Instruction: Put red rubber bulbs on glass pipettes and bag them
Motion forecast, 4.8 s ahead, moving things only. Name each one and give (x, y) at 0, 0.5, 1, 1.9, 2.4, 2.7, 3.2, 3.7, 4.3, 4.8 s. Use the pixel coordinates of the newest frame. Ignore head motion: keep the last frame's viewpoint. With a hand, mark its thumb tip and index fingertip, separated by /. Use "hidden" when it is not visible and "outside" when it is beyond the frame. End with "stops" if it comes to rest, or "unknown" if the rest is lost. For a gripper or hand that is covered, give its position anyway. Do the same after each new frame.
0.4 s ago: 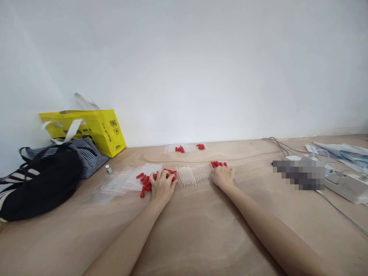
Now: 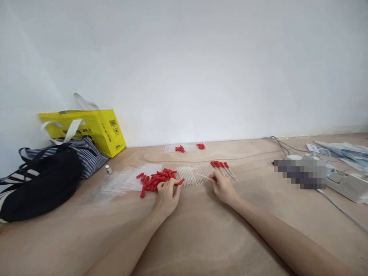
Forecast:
red rubber bulb: (180, 182) (184, 184) (185, 189) (188, 197) (205, 164) (211, 164) stops
glass pipette: (204, 176) (197, 183) (196, 190) (198, 197) (212, 170) hidden hidden hidden (215, 174) (215, 174)
red rubber bulb: hidden hidden hidden hidden hidden hidden hidden (178, 180) (186, 187) (184, 187)
left hand: (178, 185)/(180, 185) (182, 188)/(186, 183) (185, 189)/(189, 189) (190, 196)/(191, 200) (176, 186)/(177, 176) (173, 187)/(170, 179) (167, 183)/(168, 181) (176, 183)/(178, 183) (182, 190)/(187, 185) (185, 190)/(188, 187)
right hand: (211, 178)/(207, 178) (205, 188)/(196, 185) (202, 192)/(191, 188) (200, 196)/(194, 198) (215, 174)/(212, 172) (216, 171)/(215, 173) (212, 171)/(213, 175) (212, 169)/(213, 171) (205, 191)/(195, 185) (203, 192)/(193, 186)

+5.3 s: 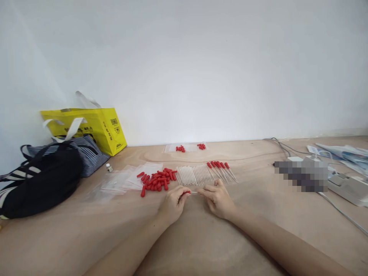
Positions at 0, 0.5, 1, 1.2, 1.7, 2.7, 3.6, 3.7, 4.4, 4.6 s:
red rubber bulb: (186, 193) (188, 197) (186, 195) (200, 167) (212, 164) stops
glass pipette: (197, 192) (198, 197) (198, 196) (208, 174) hidden hidden hidden hidden hidden hidden
left hand: (188, 193)/(192, 194) (192, 198)/(193, 201) (191, 199)/(192, 197) (182, 189)/(180, 172) (171, 184)/(169, 179) (169, 180)/(175, 177) (185, 191)/(187, 191) (185, 191)/(187, 190) (188, 192)/(189, 195) (189, 195)/(190, 198)
right hand: (207, 195)/(196, 194) (205, 197)/(197, 198) (202, 199)/(196, 197) (213, 178)/(208, 177) (219, 172)/(219, 173) (211, 171)/(212, 172) (204, 192)/(197, 190) (203, 192)/(196, 191) (202, 194)/(198, 197) (204, 194)/(200, 198)

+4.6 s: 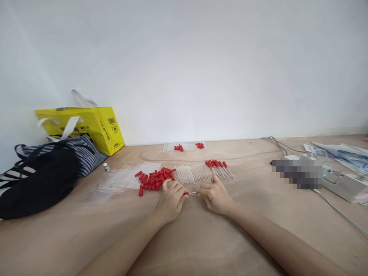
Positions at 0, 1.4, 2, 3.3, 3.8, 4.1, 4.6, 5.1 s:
red rubber bulb: (186, 194) (211, 164) hidden hidden hidden hidden hidden hidden
glass pipette: (196, 193) (216, 173) hidden hidden hidden hidden hidden hidden
red rubber bulb: hidden hidden hidden (185, 189) (184, 189) (185, 194) (186, 196) (186, 193)
glass pipette: hidden hidden hidden (199, 187) (196, 191) (196, 194) (197, 196) (197, 192)
left hand: (187, 194)/(188, 197) (171, 183)/(170, 178) (170, 180)/(167, 177) (184, 191)/(188, 188) (186, 190)/(187, 192) (186, 194)/(187, 197) (189, 196)/(189, 200) (187, 191)/(188, 193)
right hand: (202, 193)/(198, 197) (221, 173)/(219, 171) (210, 171)/(211, 172) (208, 191)/(198, 189) (202, 195)/(194, 194) (207, 196)/(198, 198) (202, 196)/(197, 199) (202, 193)/(198, 194)

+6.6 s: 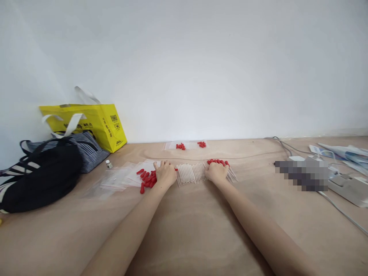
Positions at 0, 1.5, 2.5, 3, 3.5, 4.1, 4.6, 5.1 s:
red rubber bulb: hidden (183, 190) (186, 198) (190, 185) (208, 164) stops
glass pipette: hidden (195, 191) (196, 196) (202, 185) hidden hidden hidden (212, 174)
left hand: (173, 170)/(175, 172) (184, 189)/(186, 191) (189, 196)/(188, 200) (185, 190)/(186, 183) (167, 182)/(163, 172) (173, 173)/(173, 174) (172, 172)/(172, 171) (182, 191)/(186, 189)
right hand: (210, 169)/(210, 170) (200, 196)/(192, 193) (198, 195)/(194, 198) (204, 186)/(201, 187) (212, 170)/(211, 170) (206, 169)/(207, 170) (204, 168)/(205, 170) (206, 192)/(196, 187)

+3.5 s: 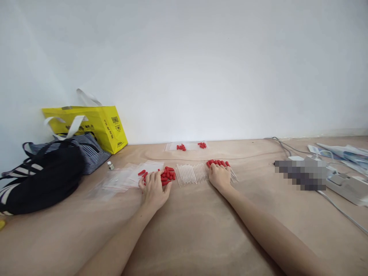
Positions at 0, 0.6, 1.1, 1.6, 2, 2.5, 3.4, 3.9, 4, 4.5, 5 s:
red rubber bulb: hidden hidden hidden (185, 188) (184, 187) (185, 194) (186, 194) (211, 163) (211, 163) hidden hidden
red rubber bulb: hidden hidden hidden hidden hidden hidden hidden hidden hidden (139, 173) (175, 178)
left hand: (169, 182)/(165, 172) (174, 173)/(174, 175) (173, 173)/(173, 172) (183, 191)/(187, 190) (184, 190)/(186, 189) (188, 194)/(189, 195) (189, 195)/(190, 198) (138, 174)/(139, 170) (135, 175)/(136, 173) (138, 173)/(141, 168) (174, 181)/(178, 179)
right hand: (212, 170)/(211, 170) (206, 170)/(207, 170) (205, 168)/(206, 171) (207, 192)/(197, 187) (203, 193)/(193, 188) (202, 196)/(196, 197) (202, 195)/(194, 195) (214, 170)/(213, 170) (213, 170)/(213, 171) (207, 170)/(207, 171) (205, 169)/(207, 171)

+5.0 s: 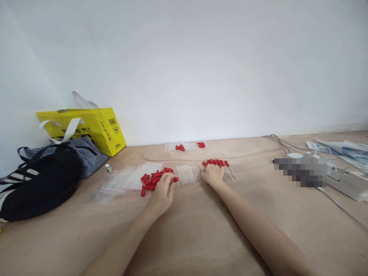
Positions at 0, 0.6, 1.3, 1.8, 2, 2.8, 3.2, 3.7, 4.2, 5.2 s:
red rubber bulb: (174, 179) (184, 189) (185, 191) (187, 197) (188, 198) (185, 195) (209, 163) hidden hidden hidden
glass pipette: hidden (198, 189) (197, 192) (199, 197) (199, 197) (197, 195) (214, 171) hidden hidden hidden
left hand: (173, 183)/(177, 180) (187, 191)/(186, 191) (189, 192)/(190, 191) (191, 198)/(193, 199) (191, 199)/(193, 200) (190, 198)/(191, 188) (166, 187)/(165, 178) (166, 185)/(166, 181) (167, 182)/(169, 183) (187, 191)/(189, 192)
right hand: (205, 169)/(206, 171) (208, 193)/(199, 191) (203, 196)/(194, 195) (207, 198)/(201, 201) (203, 198)/(199, 203) (202, 196)/(199, 196) (214, 171)/(213, 170) (207, 170)/(208, 172) (207, 169)/(208, 170) (207, 196)/(196, 191)

